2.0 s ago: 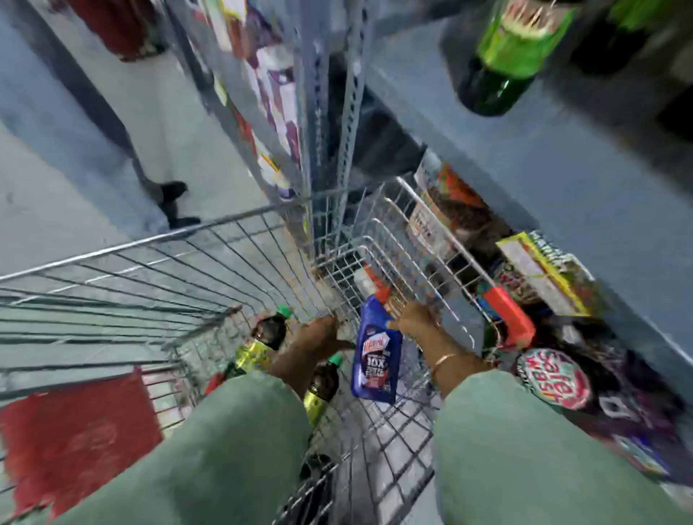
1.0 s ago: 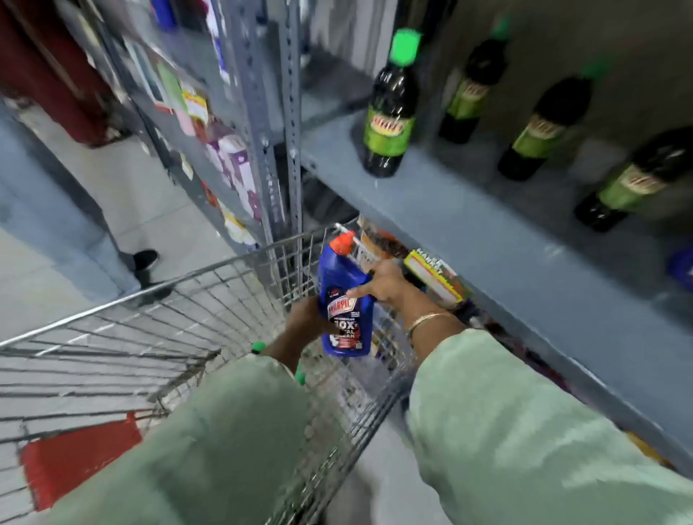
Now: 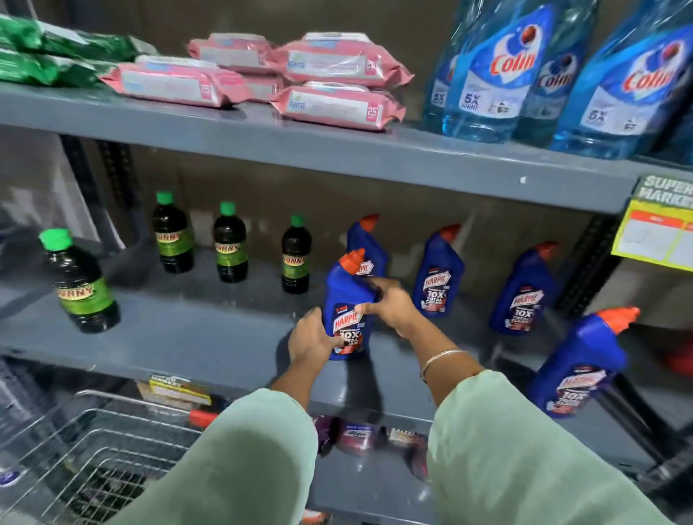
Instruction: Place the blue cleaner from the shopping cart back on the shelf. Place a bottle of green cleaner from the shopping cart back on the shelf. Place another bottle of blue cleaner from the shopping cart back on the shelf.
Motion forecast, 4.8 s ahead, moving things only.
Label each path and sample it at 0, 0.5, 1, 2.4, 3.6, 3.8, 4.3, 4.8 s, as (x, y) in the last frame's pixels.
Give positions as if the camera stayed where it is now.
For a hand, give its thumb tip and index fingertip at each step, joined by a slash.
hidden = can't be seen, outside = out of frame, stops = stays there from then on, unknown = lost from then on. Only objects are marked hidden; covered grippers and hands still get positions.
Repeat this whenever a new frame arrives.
dark Sunny bottle with green cap: outside outside outside (41, 352) (149, 299) stops
left hand: (343, 341)/(324, 326) (290, 355)/(265, 330) outside (100, 386)/(75, 386) outside outside outside outside
right hand: (351, 314)/(359, 283) (325, 327)/(357, 306) (87, 485)/(102, 452) (25, 363)/(60, 315) (33, 464)/(50, 433) outside outside outside

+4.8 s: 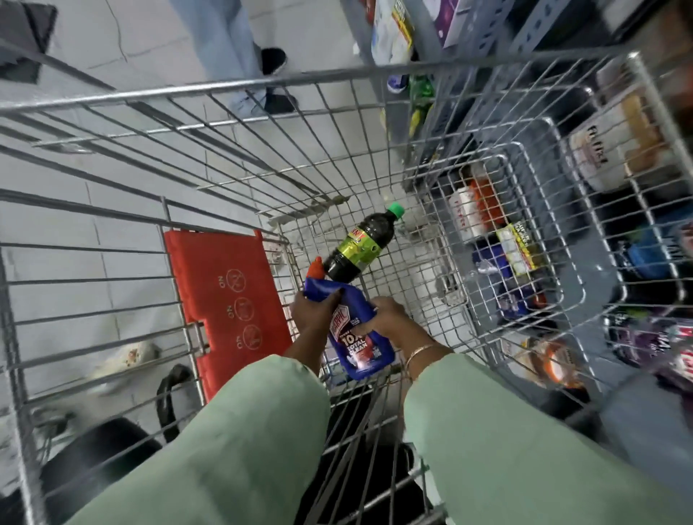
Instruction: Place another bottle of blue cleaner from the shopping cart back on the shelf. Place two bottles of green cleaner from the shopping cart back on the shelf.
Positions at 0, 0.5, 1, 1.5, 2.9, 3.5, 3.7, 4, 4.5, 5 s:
blue Harpic cleaner bottle: (349, 327) (535, 255) hidden hidden hidden hidden hidden hidden hidden hidden
dark Sunny bottle with green cap: (362, 246) (362, 246) (362, 246) (362, 246) (362, 246) (362, 241) (386, 221) (533, 144) hidden hidden
left hand: (341, 292)/(321, 295) (540, 211)/(532, 206) unknown
right hand: (349, 334)/(360, 315) (524, 278)/(545, 241) unknown

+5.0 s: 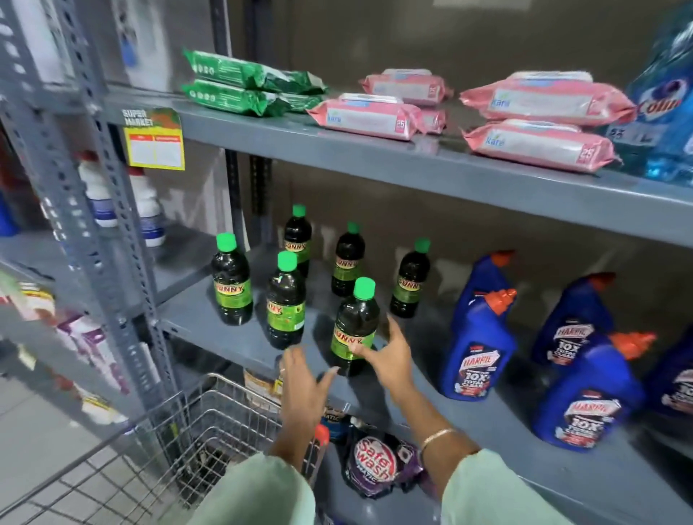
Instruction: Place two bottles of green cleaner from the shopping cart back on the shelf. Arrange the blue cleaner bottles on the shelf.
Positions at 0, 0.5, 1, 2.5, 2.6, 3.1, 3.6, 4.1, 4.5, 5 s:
blue Harpic cleaner bottle: (478, 351) (478, 351) (478, 351) (478, 351) (478, 351) (478, 351) (478, 351) (478, 351) (474, 350) (483, 367)
dark Sunny bottle with green cap: (286, 303) (289, 301) (295, 304) (306, 306) stops
dark Sunny bottle with green cap: (354, 330) (363, 326) (378, 333) (391, 336) stops
left hand: (336, 367)/(306, 346) (305, 340)/(276, 330) (309, 344)/(277, 332) (316, 350)/(286, 333) (316, 349)/(286, 333) (315, 346)/(283, 332) (314, 346)/(282, 331) (378, 383)/(355, 360) (459, 391)/(442, 371) (457, 412)/(450, 386)
right hand: (348, 350)/(381, 320) (337, 361)/(368, 351) (346, 361)/(390, 358) (367, 368)/(399, 359) (367, 368)/(400, 360) (367, 366)/(399, 358) (366, 365)/(400, 354) (428, 398)/(444, 388) (461, 398)/(477, 377) (473, 417)/(491, 396)

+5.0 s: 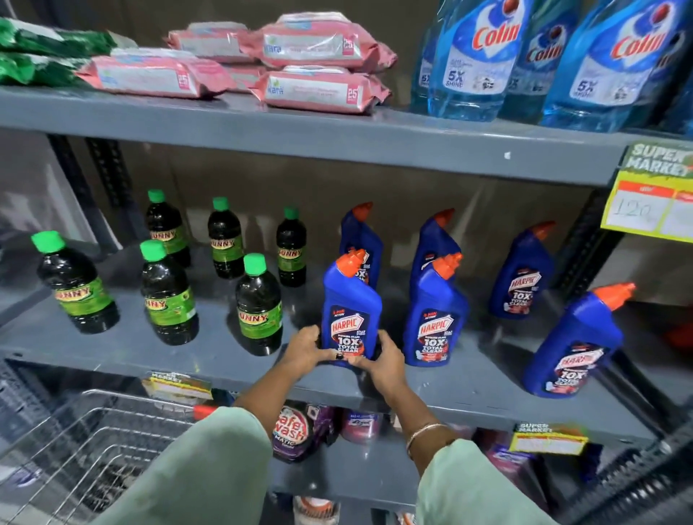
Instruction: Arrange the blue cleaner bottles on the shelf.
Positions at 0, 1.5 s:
blue Harpic cleaner bottle: (435, 315) (454, 327)
left hand: (336, 360)/(331, 339) (438, 372)/(425, 345)
right hand: (346, 360)/(364, 338) (452, 376)/(461, 354)

